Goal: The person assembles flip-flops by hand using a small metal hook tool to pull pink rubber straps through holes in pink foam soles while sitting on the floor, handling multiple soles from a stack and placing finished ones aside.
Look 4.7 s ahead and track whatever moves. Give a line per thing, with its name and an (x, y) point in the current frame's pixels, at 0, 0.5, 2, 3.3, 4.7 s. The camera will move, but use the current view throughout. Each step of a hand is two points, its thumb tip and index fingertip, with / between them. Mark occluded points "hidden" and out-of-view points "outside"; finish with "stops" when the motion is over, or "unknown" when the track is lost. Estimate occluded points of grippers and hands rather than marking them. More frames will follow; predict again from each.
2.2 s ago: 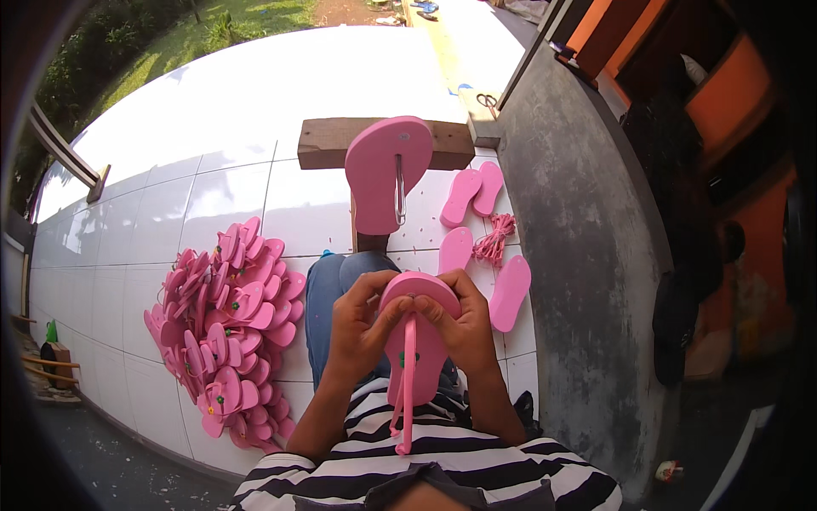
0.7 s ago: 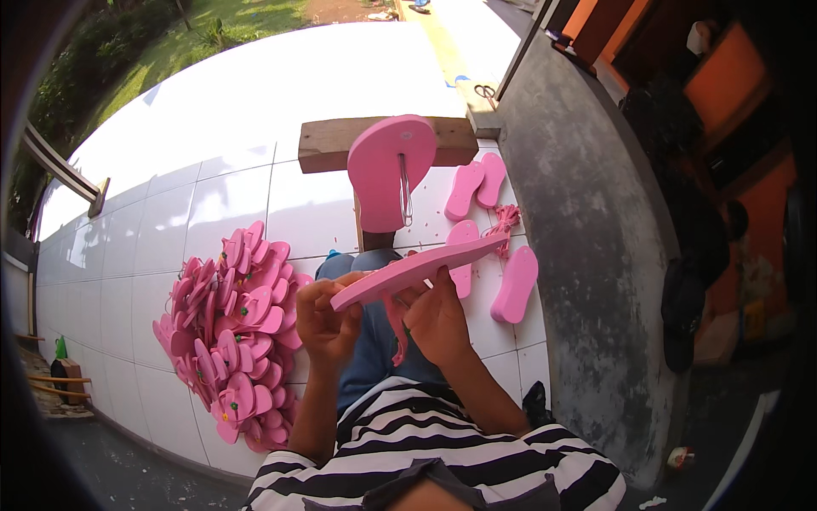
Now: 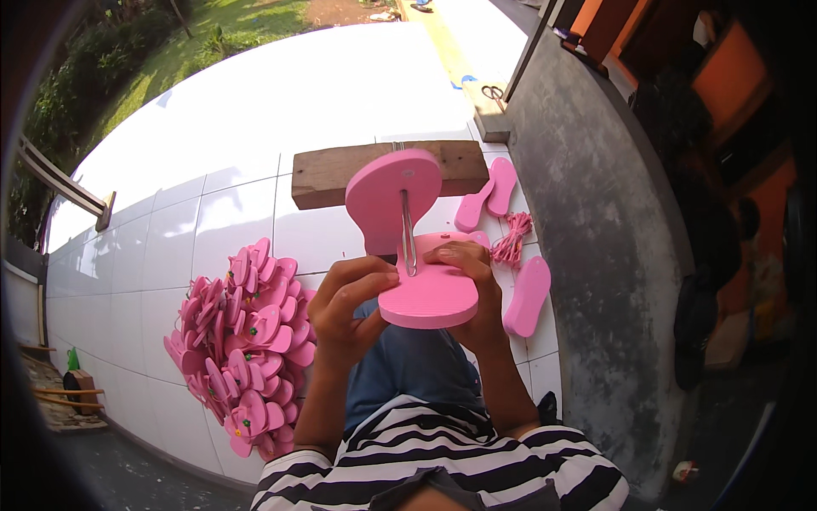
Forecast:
pink flip-flop with green flower strap: (429, 284) (421, 198) (415, 208) (423, 212) (414, 254)
left hand: (398, 294)/(390, 273) (394, 204)/(372, 196) (425, 309)/(430, 302) (400, 198)/(395, 174) (407, 226)/(419, 218)
right hand: (422, 290)/(440, 259) (421, 228)/(471, 177) (431, 318)/(420, 296) (413, 266)/(417, 262) (406, 235)/(405, 210)

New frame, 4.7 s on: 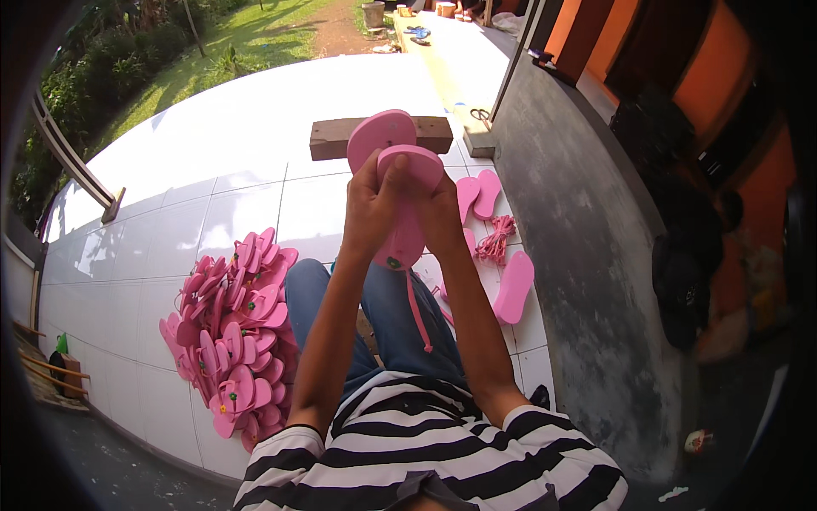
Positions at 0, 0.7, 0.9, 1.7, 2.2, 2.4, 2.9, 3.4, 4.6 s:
pink flip-flop with green flower strap: (406, 207) (394, 269) (391, 280) (377, 244) (379, 223) (380, 210) (374, 164) (376, 180) (391, 175)
left hand: (400, 157)/(409, 161) (383, 228)/(384, 231) (381, 242)/(375, 227) (387, 246)/(362, 224) (399, 215)/(364, 191) (397, 195)/(367, 172) (385, 159)/(349, 127) (400, 295)/(408, 284) (393, 152)/(381, 130)
right hand: (399, 178)/(399, 165) (387, 275)/(399, 271) (393, 279)/(400, 277) (390, 237)/(391, 214) (407, 216)/(417, 197) (408, 214)/(417, 198) (406, 174)/(418, 169) (440, 297)/(439, 291) (401, 195)/(406, 232)

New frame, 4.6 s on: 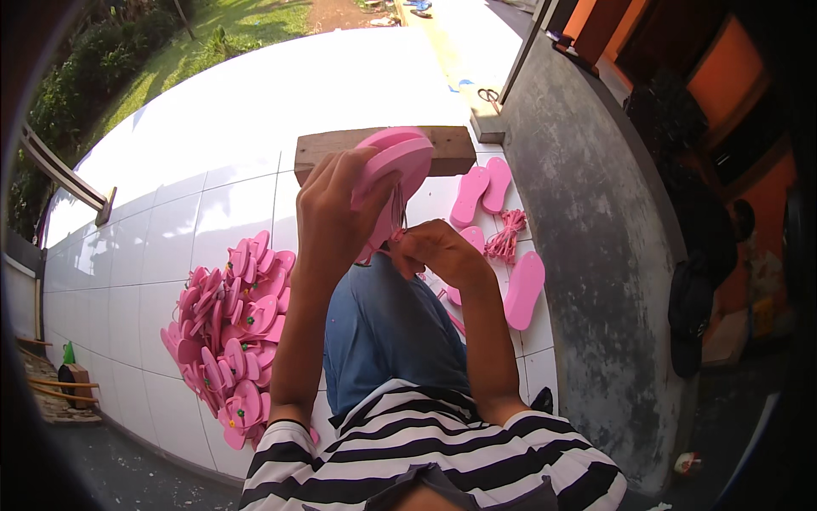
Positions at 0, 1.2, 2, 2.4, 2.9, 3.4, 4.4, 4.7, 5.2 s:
pink flip-flop with green flower strap: (389, 189) (388, 184) (383, 190) (383, 185) (385, 182) (382, 194) (412, 338) (444, 333) (510, 320)
left hand: (392, 179)/(375, 153) (397, 180)/(370, 152) (393, 183)/(366, 155) (391, 181)/(367, 154) (393, 181)/(368, 156) (378, 185)/(359, 169) (399, 297)/(388, 282) (417, 292)/(406, 274) (356, 273)/(365, 262)
right hand: (403, 235)/(409, 273) (433, 247)/(411, 279) (403, 243)/(407, 274) (413, 235)/(412, 270) (417, 234)/(401, 259) (406, 227)/(393, 255) (419, 330)/(425, 287) (443, 322)/(443, 292) (516, 341)/(507, 339)

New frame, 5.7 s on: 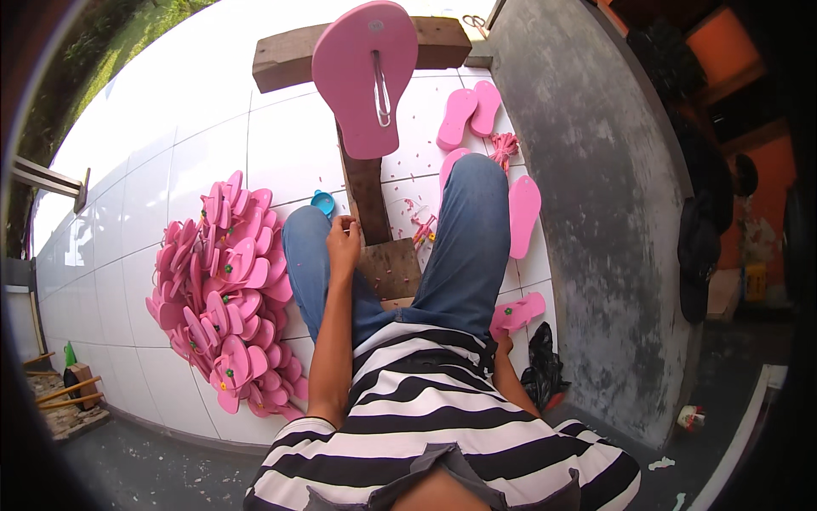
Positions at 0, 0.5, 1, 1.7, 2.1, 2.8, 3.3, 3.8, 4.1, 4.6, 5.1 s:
pink flip-flop with green flower strap: (516, 314) (516, 316) (528, 298) stops
pink foam sole: (365, 77) (365, 77) (365, 77) (365, 77) (365, 77) (365, 77) (365, 77) (368, 76) (377, 107) (385, 145) (401, 198)
pink strap with yellow flower: (424, 231) (424, 231) (424, 231) (454, 233) (471, 234) (400, 223) (396, 127) (401, 120) (433, 202) (407, 186) (434, 211)
left hand: (358, 223)/(355, 221) (413, 313)/(401, 310) (413, 312)/(401, 308) (395, 262)/(394, 258) (400, 237)/(408, 230) (415, 239)/(415, 211) (329, 84)/(314, 49) (374, 42)/(365, 26) (389, 99)/(384, 75) (393, 139)/(386, 122) (405, 201)/(398, 170)
right hand: (503, 325)/(497, 330) (490, 335)/(492, 341) (481, 280)/(485, 281) (489, 268)/(486, 273) (481, 288)/(473, 275) (403, 201)/(393, 184) (403, 147)/(406, 132) (399, 133)/(399, 119) (408, 114)/(423, 79) (391, 154)/(398, 132) (417, 232)/(428, 224)

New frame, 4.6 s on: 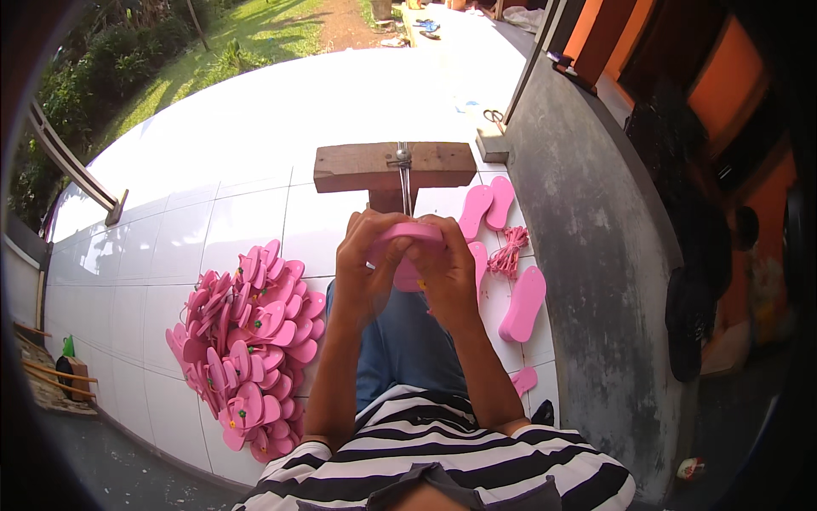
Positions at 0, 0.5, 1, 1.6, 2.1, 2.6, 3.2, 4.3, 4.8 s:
pink foam sole: (407, 248) (417, 288) (425, 281) (426, 265) (436, 243) (426, 179) (421, 189) stops
pink strap with yellow flower: (421, 284) (436, 306) (392, 335) (412, 315) (431, 295) (411, 276) (407, 287) (418, 282) (413, 279)
left hand: (414, 246)/(409, 232) (420, 291)/(416, 269) (379, 307)/(361, 285) (401, 274)/(397, 254) (413, 250)/(404, 230) (404, 172)/(385, 164) (404, 296)/(411, 297) (393, 252)/(394, 246) (406, 152)/(396, 140)
right hand: (411, 256)/(418, 238) (427, 316)/(437, 309) (464, 269)/(430, 253) (418, 273)/(436, 247) (426, 261)/(444, 223) (413, 195)/(471, 162) (409, 316)/(407, 309) (425, 260)/(427, 249) (409, 259)/(422, 248)

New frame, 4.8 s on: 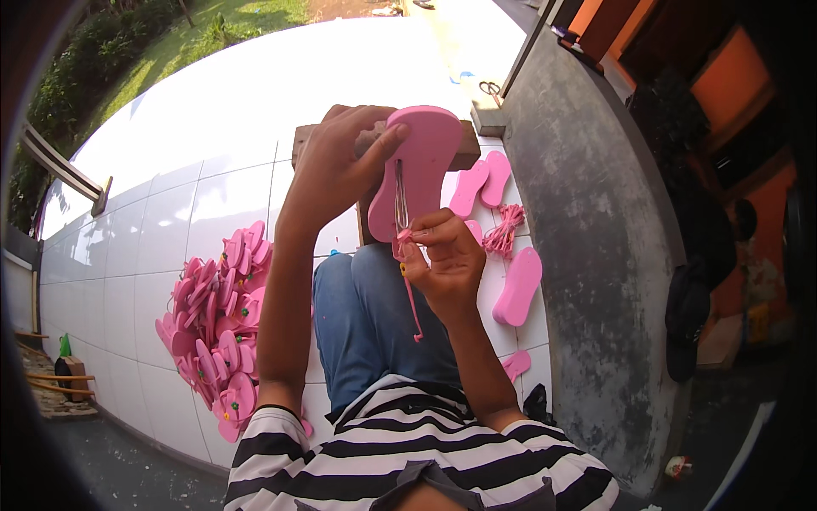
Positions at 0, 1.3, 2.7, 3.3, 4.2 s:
pink foam sole: (414, 170) (427, 270) (405, 285) (385, 265) (383, 162)
pink strap with yellow flower: (406, 271) (384, 392) (429, 361) (405, 328) (364, 269)
left hand: (399, 131)/(388, 118) (428, 286)/(425, 271) (394, 267)/(387, 254) (410, 282)/(378, 255) (389, 166)/(346, 129)
right hand: (402, 250)/(416, 239) (419, 289)/(417, 255) (426, 285)/(437, 262) (419, 257)/(433, 244) (393, 198)/(421, 185)

